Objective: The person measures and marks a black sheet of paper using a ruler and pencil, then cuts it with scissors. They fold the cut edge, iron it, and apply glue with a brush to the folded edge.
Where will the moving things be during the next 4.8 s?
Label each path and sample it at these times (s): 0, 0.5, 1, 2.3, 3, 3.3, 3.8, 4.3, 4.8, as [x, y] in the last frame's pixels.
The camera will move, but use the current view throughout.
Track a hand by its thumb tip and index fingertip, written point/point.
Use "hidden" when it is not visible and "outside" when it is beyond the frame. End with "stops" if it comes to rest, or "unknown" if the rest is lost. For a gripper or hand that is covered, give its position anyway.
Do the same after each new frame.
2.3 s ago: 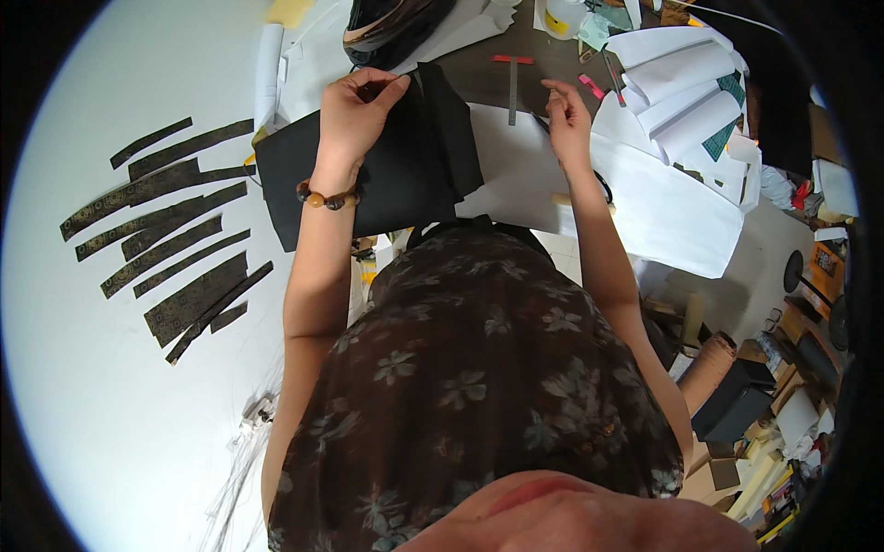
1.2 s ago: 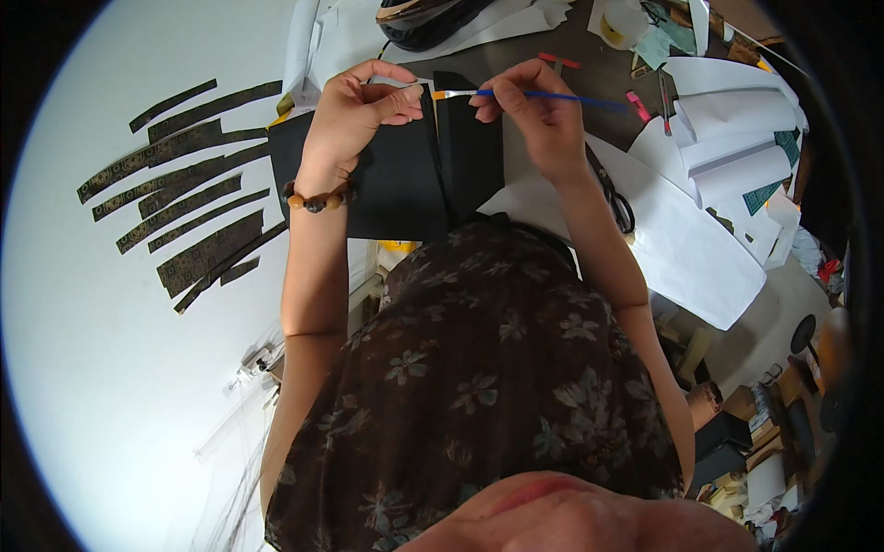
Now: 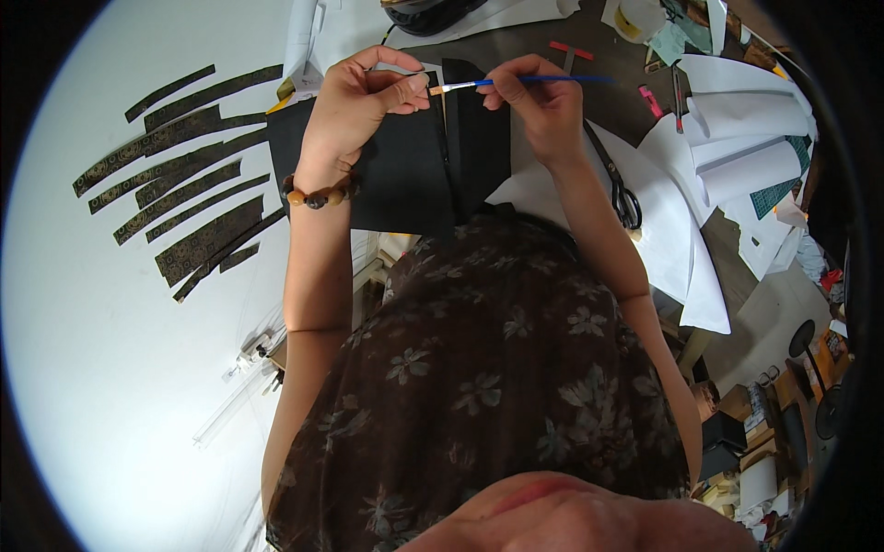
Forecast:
blue-handled paintbrush: [519, 79] [516, 77] [531, 104] [517, 90] [514, 97] [514, 86] [519, 87] [518, 97] [522, 101]
right hand: [494, 80]/[490, 74] [492, 78]/[488, 74] [522, 93]/[510, 92] [509, 83]/[494, 89] [505, 85]/[490, 92] [504, 79]/[489, 82] [510, 78]/[494, 83] [508, 91]/[494, 96] [511, 93]/[497, 97]

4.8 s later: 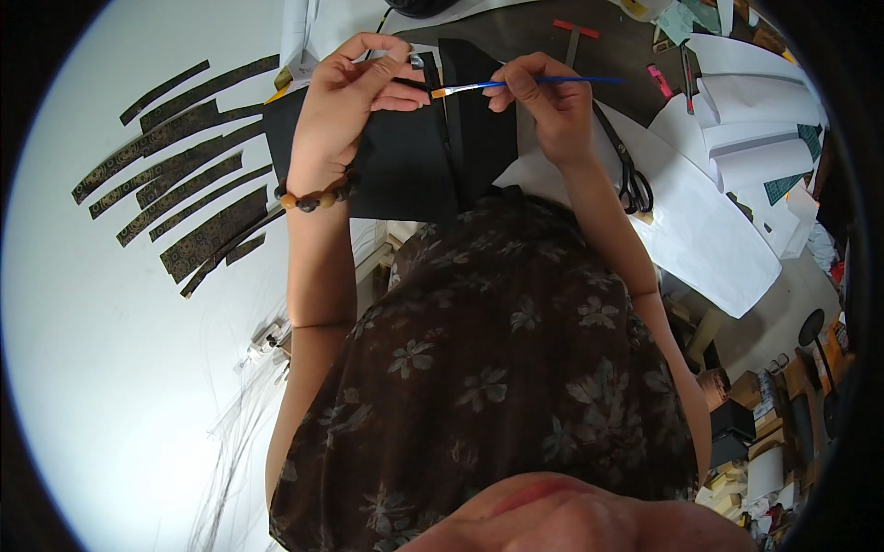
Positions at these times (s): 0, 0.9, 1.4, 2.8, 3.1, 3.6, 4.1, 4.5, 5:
left hand: [406, 60]/[410, 50] [418, 110]/[395, 88] [414, 110]/[395, 89] [401, 75]/[389, 56] stops
right hand: [512, 73]/[498, 78] [515, 77]/[497, 83] [509, 76]/[494, 81] [507, 87]/[494, 85] [506, 81]/[493, 79] [512, 85]/[498, 86] [513, 83]/[500, 83] [510, 88]/[498, 92] [510, 92]/[498, 93]

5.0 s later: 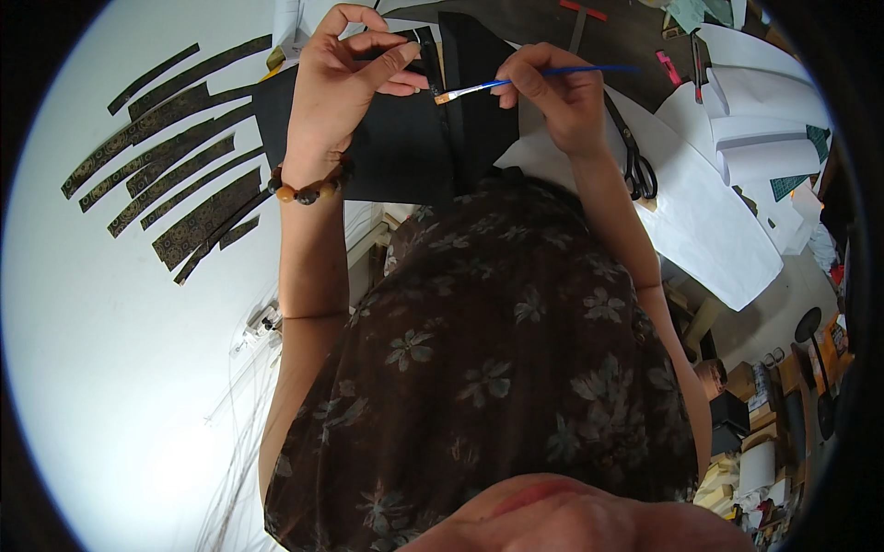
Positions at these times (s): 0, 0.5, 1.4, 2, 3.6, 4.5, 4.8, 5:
blue-handled paintbrush: [535, 75] [562, 75] [529, 123] [532, 136] [537, 136] [535, 123] [546, 108] [539, 93]
left hand: [399, 50]/[386, 31] [406, 52]/[391, 32] [406, 47]/[390, 30] [406, 46]/[393, 30] [406, 48]/[394, 30] [437, 195]/[437, 187] [429, 190]/[434, 183] [424, 188]/[427, 180]
right hand: [518, 72]/[505, 72] [552, 74]/[535, 67] [537, 119]/[507, 112] [534, 129]/[507, 122] [545, 129]/[513, 119] [543, 120]/[513, 108] [560, 104]/[529, 95] [561, 94]/[537, 84]

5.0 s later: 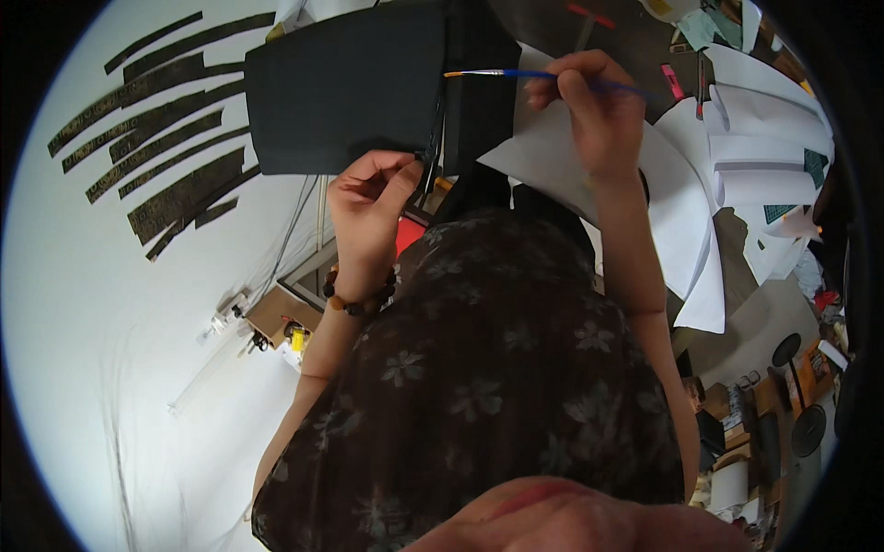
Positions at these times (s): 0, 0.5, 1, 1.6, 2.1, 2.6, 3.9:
blue-handled paintbrush: [547, 76] [515, 79] [505, 67] [512, 72] [512, 77] [508, 74] [532, 47]
black paper sheet with folded edge: [348, 90] [345, 109] [348, 112] stops
left hand: [412, 168]/[416, 160] [419, 175]/[414, 167] [407, 171]/[408, 174] stops
right hand: [570, 79]/[546, 68] [513, 75]/[499, 77] [503, 61]/[490, 68] [514, 61]/[502, 69] [506, 67]/[492, 71] [505, 70]/[493, 74] [526, 44]/[513, 49]

